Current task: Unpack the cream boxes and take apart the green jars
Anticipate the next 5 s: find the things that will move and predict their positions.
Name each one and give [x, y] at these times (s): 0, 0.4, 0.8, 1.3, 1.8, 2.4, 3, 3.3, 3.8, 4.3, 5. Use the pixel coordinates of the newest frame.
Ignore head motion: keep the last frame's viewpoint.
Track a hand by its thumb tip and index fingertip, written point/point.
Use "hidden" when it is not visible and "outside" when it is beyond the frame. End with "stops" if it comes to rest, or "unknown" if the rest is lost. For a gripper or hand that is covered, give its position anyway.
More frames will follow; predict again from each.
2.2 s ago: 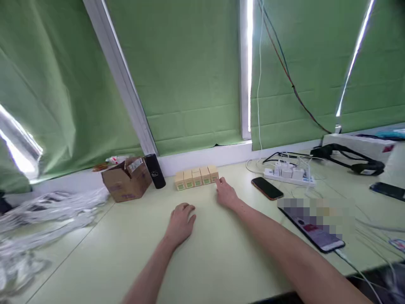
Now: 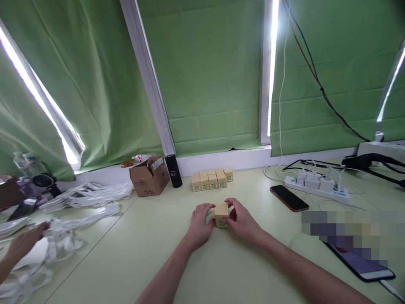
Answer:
small tan cream box: [221, 215] [221, 216] [223, 214] [223, 213] [223, 213] [222, 208] [221, 206] [221, 207] [222, 207] [224, 206] [228, 205]
left hand: [211, 220]/[215, 207] [211, 221]/[216, 210] [209, 218]/[214, 215] [213, 219]/[217, 221] [218, 221]/[217, 205] [218, 214]/[218, 204] [219, 213]/[221, 209] [219, 213]/[221, 209] [221, 213]/[224, 209] [222, 213]/[224, 207] [223, 217]/[225, 207]
right hand: [227, 219]/[225, 203] [230, 224]/[228, 206] [236, 214]/[233, 210] [234, 220]/[232, 219] [236, 215]/[234, 214] [233, 212]/[231, 204] [232, 214]/[229, 201] [234, 214]/[229, 202] [232, 216]/[228, 201] [233, 215]/[229, 201] [245, 195]/[244, 191]

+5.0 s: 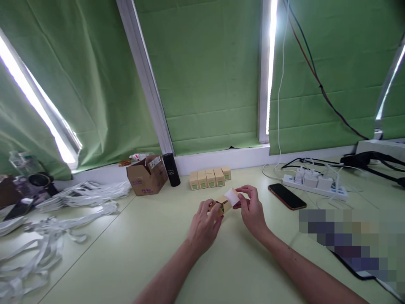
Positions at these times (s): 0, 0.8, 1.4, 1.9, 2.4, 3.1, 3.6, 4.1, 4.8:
small tan cream box: [225, 203] [223, 203] [222, 205] [220, 204] [211, 198] [208, 200] [217, 206] [222, 200] [220, 203]
green jar shell: hidden [221, 205] [224, 204] [227, 203] [237, 197] [233, 208] hidden hidden hidden
clear plastic jar cover: hidden hidden hidden hidden [233, 197] [232, 213] hidden hidden hidden
left hand: [219, 216]/[222, 206] [217, 215]/[218, 196] [217, 216]/[223, 200] [215, 213]/[220, 198] [209, 207]/[207, 190] [201, 200]/[200, 193] [208, 204]/[214, 199] [217, 213]/[216, 195] [217, 212]/[215, 198]
right hand: [242, 194]/[241, 190] [235, 211]/[224, 200] [227, 207]/[224, 207] [232, 199]/[231, 201] [243, 189]/[242, 194] [235, 202]/[233, 203] [222, 210]/[220, 203] [226, 202]/[225, 200] [223, 206]/[224, 202]

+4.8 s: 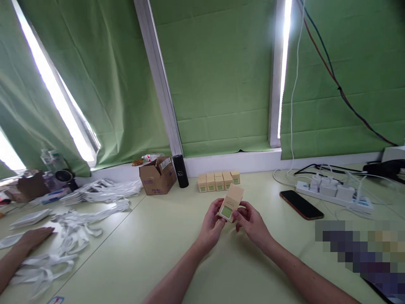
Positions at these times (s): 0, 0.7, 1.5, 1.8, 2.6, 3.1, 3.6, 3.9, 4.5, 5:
small tan cream box: [230, 206] [231, 206] [233, 206] [233, 207] [227, 205] [220, 206] [198, 195] [196, 205] [195, 207] [193, 203]
left hand: [227, 215]/[225, 200] [226, 225]/[224, 202] [221, 214]/[223, 202] [228, 218]/[222, 200] [221, 207]/[218, 210] [210, 211]/[214, 208] [193, 197]/[189, 198] [190, 202]/[185, 205] [189, 203]/[185, 204] [194, 200]/[192, 197]
right hand: [233, 210]/[234, 205] [236, 206]/[235, 206] [236, 206]/[233, 204] [236, 205]/[232, 207] [232, 212]/[230, 211] [226, 227]/[230, 230] [227, 229]/[229, 232] [227, 228]/[230, 233] [230, 221]/[232, 226] [248, 221]/[244, 203]

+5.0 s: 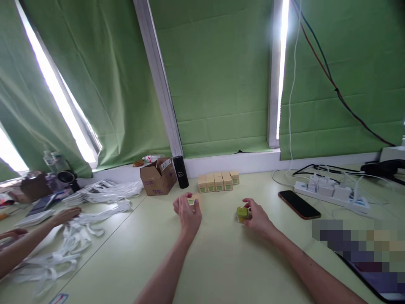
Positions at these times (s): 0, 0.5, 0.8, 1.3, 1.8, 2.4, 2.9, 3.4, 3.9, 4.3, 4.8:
green jar shell: [242, 213] [237, 215] [238, 206] [240, 204] [234, 207] [234, 209] [232, 211] [223, 203] [218, 202] stops
clear plastic jar cover: [240, 218] [235, 220] [237, 212] [240, 211] [238, 210] [237, 210] [237, 210] [241, 199] [254, 195] [256, 201] [256, 201]
left hand: [194, 200]/[192, 197] [224, 218]/[231, 201] [219, 217]/[224, 200] [223, 214]/[228, 207] [225, 206]/[226, 204] [226, 210]/[230, 213] [225, 213]/[231, 216] [218, 203]/[218, 207] [215, 198]/[212, 205] stops
right hand: [247, 221]/[243, 203] [241, 225]/[238, 211] [239, 212]/[237, 203] [246, 206]/[237, 202] [237, 211]/[238, 199] [243, 213]/[235, 203] [240, 216]/[233, 204] [244, 205]/[244, 194] [255, 199]/[256, 191] [260, 204]/[257, 195] [260, 204]/[258, 193]

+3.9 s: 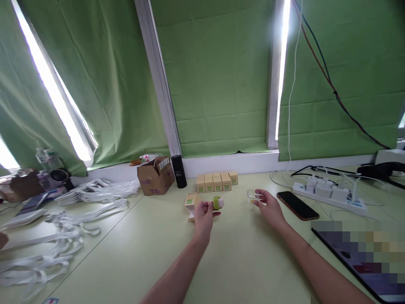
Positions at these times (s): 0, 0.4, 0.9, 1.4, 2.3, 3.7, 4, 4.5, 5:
green jar shell: [216, 203] [216, 203] [216, 204] [221, 208] [233, 205] [227, 208] stops
white inner jar pot: [221, 203] [221, 203] [221, 203] [226, 207] [239, 206] [232, 211] stops
left hand: [213, 199]/[211, 206] [213, 199]/[211, 206] [215, 200]/[211, 207] [220, 206]/[216, 210] [217, 200]/[220, 210] [230, 212]/[232, 205] stops
right hand: [254, 199]/[255, 192] [259, 205]/[256, 195] [258, 205]/[256, 194] [238, 214]/[229, 201] [238, 206]/[233, 202] [238, 213]/[229, 207] [236, 214]/[230, 207] [236, 214]/[229, 207] [238, 216]/[227, 208]

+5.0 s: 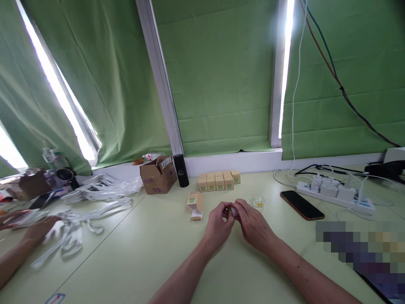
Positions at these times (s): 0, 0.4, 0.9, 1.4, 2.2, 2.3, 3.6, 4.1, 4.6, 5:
white inner jar pot: [234, 212] [235, 210] [236, 213] [235, 213] [236, 208] [238, 209] [236, 212] [235, 212] [239, 209] [239, 205]
right hand: [241, 215]/[230, 207] [240, 213]/[232, 203] [238, 216]/[232, 208] [239, 216]/[231, 209] [235, 208]/[237, 206] [234, 209]/[239, 205] [237, 214]/[233, 207] [241, 215]/[231, 210] [241, 213]/[236, 206] [240, 206]/[236, 203]

